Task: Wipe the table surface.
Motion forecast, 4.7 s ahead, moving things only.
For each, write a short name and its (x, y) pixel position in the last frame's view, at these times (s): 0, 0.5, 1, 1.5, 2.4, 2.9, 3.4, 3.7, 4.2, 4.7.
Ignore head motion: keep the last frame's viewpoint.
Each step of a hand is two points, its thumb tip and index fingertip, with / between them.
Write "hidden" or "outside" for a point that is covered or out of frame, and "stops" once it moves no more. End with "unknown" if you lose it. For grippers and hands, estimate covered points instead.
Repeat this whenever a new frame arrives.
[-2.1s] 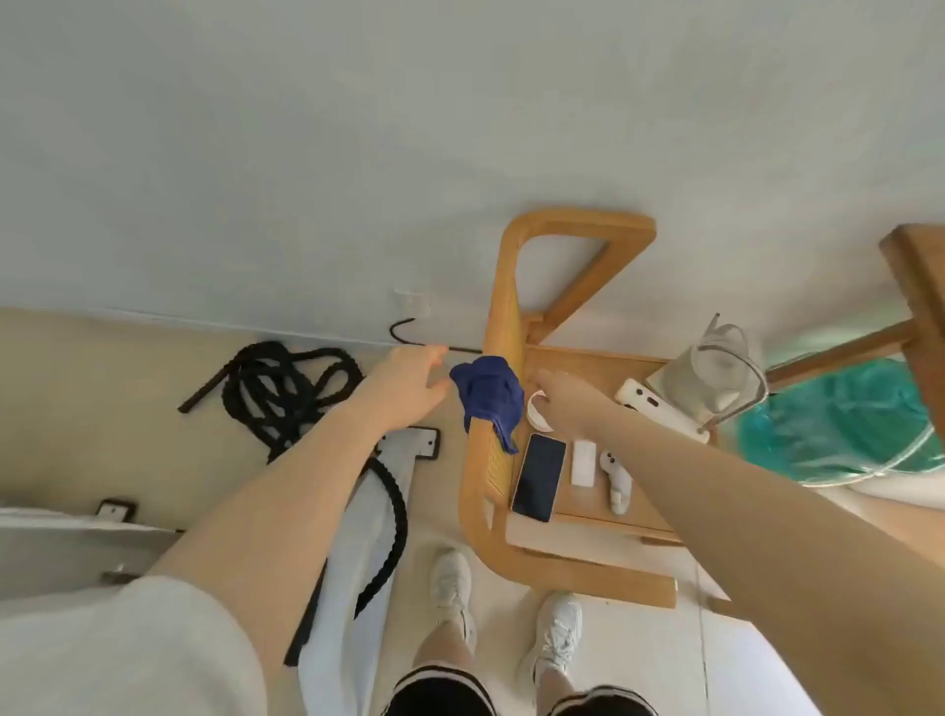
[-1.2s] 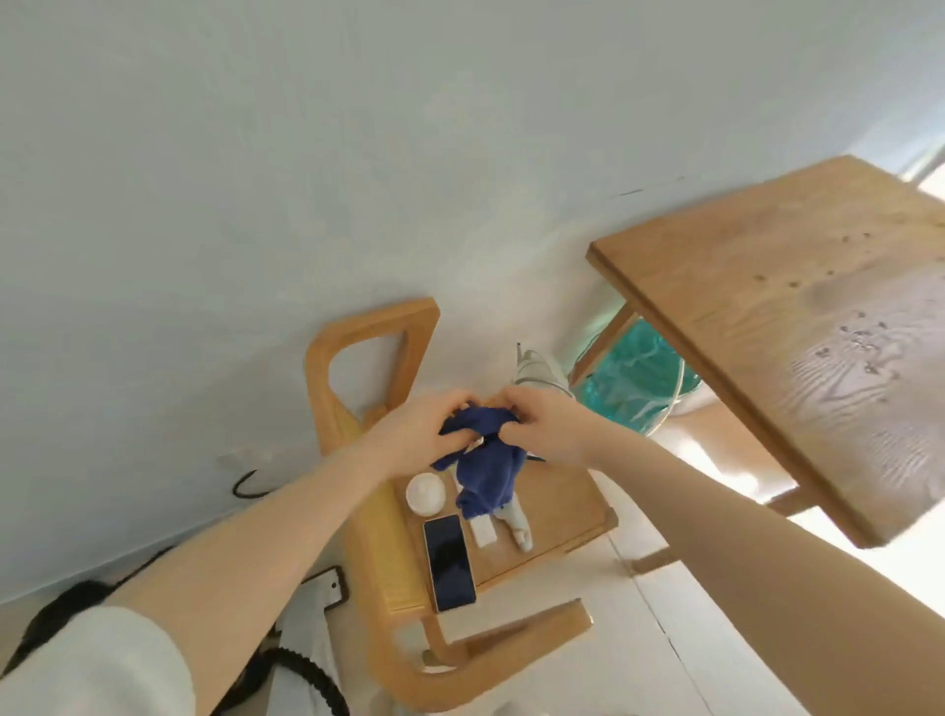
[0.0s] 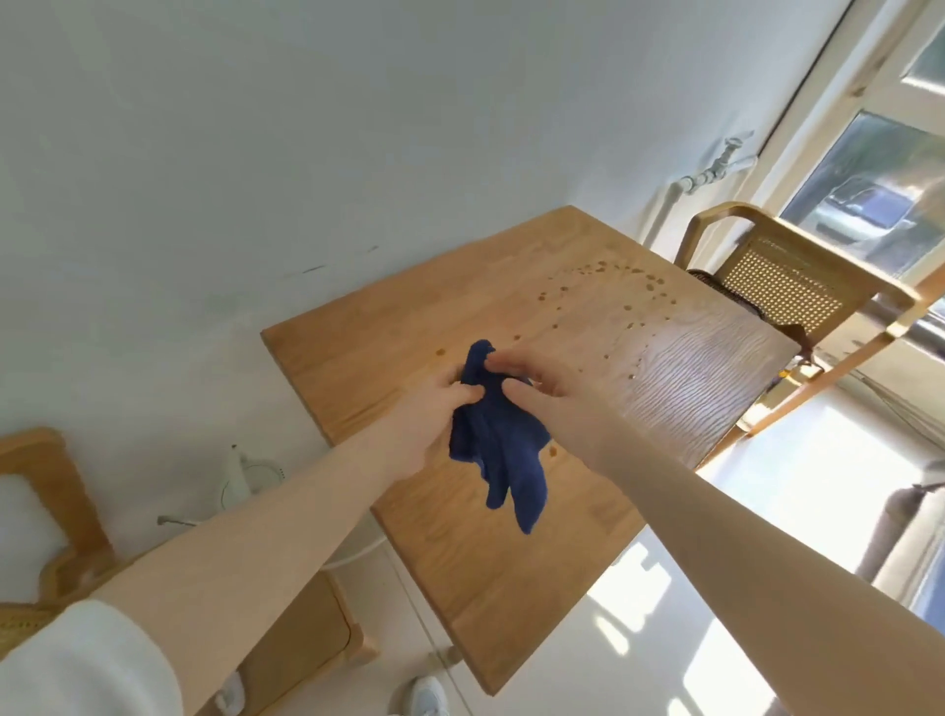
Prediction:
dark blue rag: (501, 433) (441, 367) (351, 364) (289, 346) (330, 376) (349, 354) (352, 315) (378, 320) (401, 338) (424, 361)
left hand: (486, 384)/(491, 376) (441, 351)/(415, 358) (340, 386)/(302, 378) (381, 425)/(298, 375) (383, 423)/(302, 374) (387, 424)/(305, 375) (384, 425)/(356, 355) (441, 384)/(374, 352) (446, 394)/(374, 353) (447, 394)/(375, 353)
right hand: (502, 381)/(490, 360) (421, 352)/(421, 335) (357, 366)/(337, 335) (298, 360)/(279, 334) (344, 389)/(324, 383) (355, 364)/(339, 354) (357, 324)/(340, 312) (388, 324)/(364, 318) (413, 337)/(385, 340) (439, 364)/(412, 365)

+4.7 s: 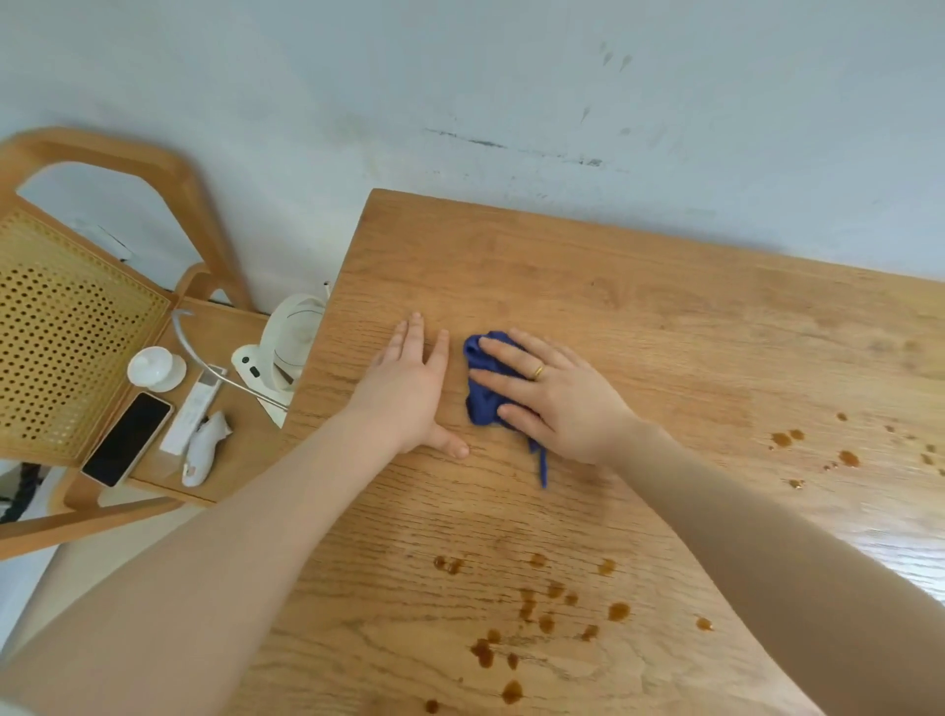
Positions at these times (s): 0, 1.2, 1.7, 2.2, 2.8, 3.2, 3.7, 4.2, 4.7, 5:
dark blue rag: (492, 379) (550, 327) (588, 319) (620, 274) (619, 282) (647, 253) (682, 258) (684, 269) (706, 278) (713, 319)
left hand: (474, 451)/(445, 317) (521, 399)/(466, 292) (573, 438)/(518, 308) (571, 438)/(518, 306) (570, 434)/(517, 303) (573, 435)/(521, 299) (574, 426)/(521, 308) (711, 389)/(602, 296) (690, 407)/(606, 295) (690, 410)/(605, 298)
right hand: (499, 404)/(477, 370) (558, 349)/(534, 321) (599, 339)/(576, 315) (620, 292)/(611, 266) (619, 305)/(613, 278) (654, 272)/(647, 244) (696, 280)/(679, 251) (702, 290)/(673, 269) (728, 297)/(698, 274) (735, 348)/(697, 324)

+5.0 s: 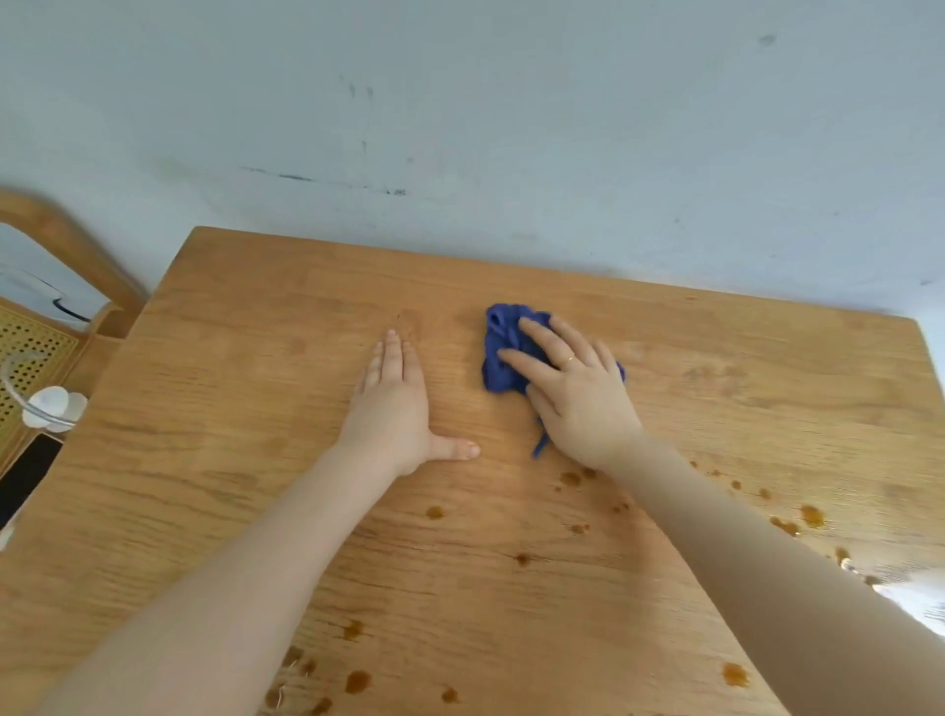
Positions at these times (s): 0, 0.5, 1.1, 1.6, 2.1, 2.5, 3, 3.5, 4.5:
dark blue rag: (517, 350) (562, 327) (600, 348) (577, 360) (633, 290) (615, 359) (641, 374) (698, 417) (720, 456)
left hand: (483, 449)/(404, 331) (483, 451)/(403, 336) (561, 512)/(505, 366) (557, 519)/(505, 367) (556, 515)/(510, 363) (558, 513)/(509, 361) (562, 513)/(537, 367) (690, 545)/(613, 388) (683, 541)/(606, 385)
right hand: (533, 380)/(508, 354) (576, 355)/(553, 324) (619, 377)/(590, 347) (599, 386)/(558, 363) (648, 315)/(620, 289) (638, 387)/(610, 353) (674, 404)/(638, 371) (726, 466)/(685, 422) (741, 495)/(702, 465)

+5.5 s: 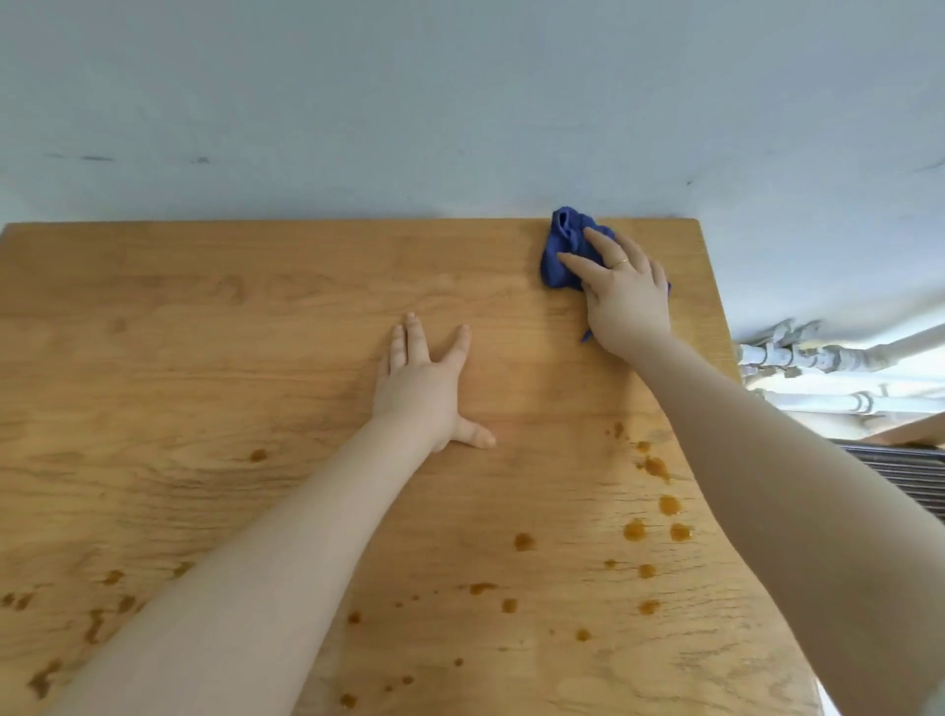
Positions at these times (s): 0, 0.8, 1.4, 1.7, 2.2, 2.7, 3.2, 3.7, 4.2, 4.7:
dark blue rag: (573, 251) (641, 296) (668, 301) (673, 440) (663, 456) (640, 437) (602, 440) (589, 409) (589, 372) (531, 365)
left hand: (498, 441)/(465, 317) (628, 492)/(587, 340) (626, 499)/(582, 346) (624, 500)/(576, 346) (625, 495)/(561, 354) (584, 569)/(504, 423) (580, 566)/(502, 421) (579, 564)/(500, 418) (574, 566)/(504, 422) (421, 552)/(394, 405)
right hand: (592, 281)/(561, 256) (673, 307)/(637, 304) (696, 322)/(657, 312) (699, 472)/(655, 447) (692, 485)/(648, 459) (664, 463)/(624, 443) (617, 471)/(591, 441) (604, 430)/(575, 405) (603, 394)/(574, 363) (540, 390)/(515, 359)

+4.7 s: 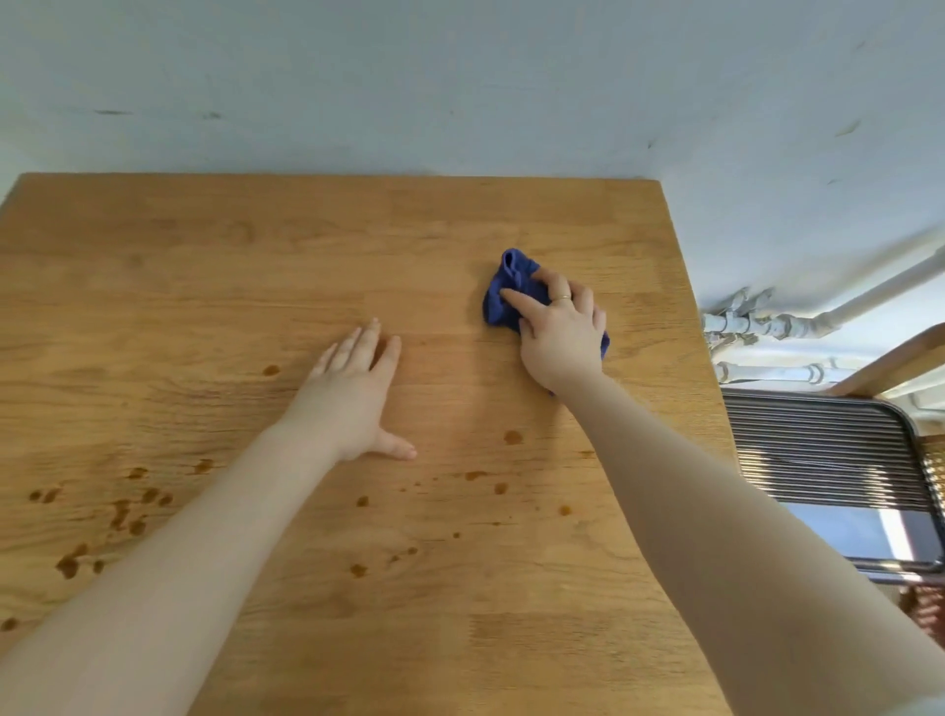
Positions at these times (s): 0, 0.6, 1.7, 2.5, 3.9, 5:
dark blue rag: (518, 292) (472, 303) (377, 345) (335, 316) (221, 392) (135, 380)
left hand: (423, 448)/(397, 322) (427, 450)/(363, 314) (335, 469)/(239, 345) (242, 450)/(176, 318) (221, 449)/(164, 326) (47, 468)/(15, 363)
right hand: (526, 313)/(503, 289) (481, 324)/(460, 300) (397, 370)/(362, 350) (348, 336)/(320, 315) (239, 416)/(216, 410) (160, 399)/(123, 384)

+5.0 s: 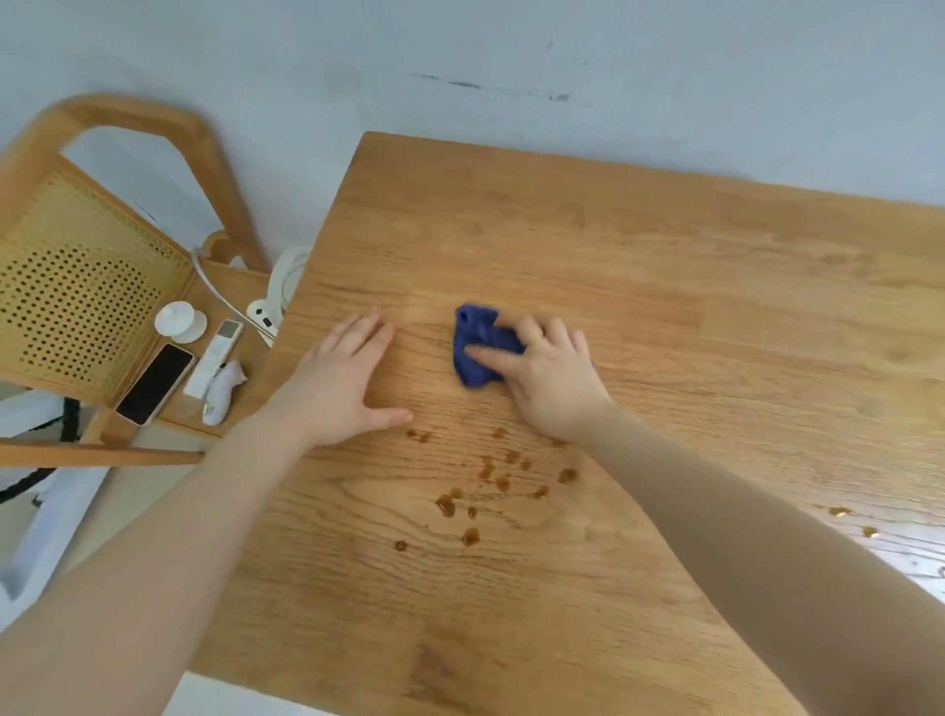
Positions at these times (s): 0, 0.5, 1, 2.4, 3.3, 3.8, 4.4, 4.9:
dark blue rag: (487, 345) (434, 348) (372, 336) (303, 410) (386, 375) (421, 358) (448, 453) (505, 478)
left hand: (418, 413)/(392, 311) (368, 403)/(338, 300) (368, 400)/(338, 296) (304, 503)/(263, 373) (355, 490)/(323, 373) (383, 516)/(350, 384) (379, 513)/(369, 390) (456, 541)/(420, 430)
right hand: (509, 368)/(473, 347) (453, 371)/(423, 350) (381, 363)/(362, 339) (310, 448)/(303, 416) (397, 405)/(378, 377) (442, 381)/(407, 356) (481, 469)/(431, 455) (536, 498)/(485, 483)

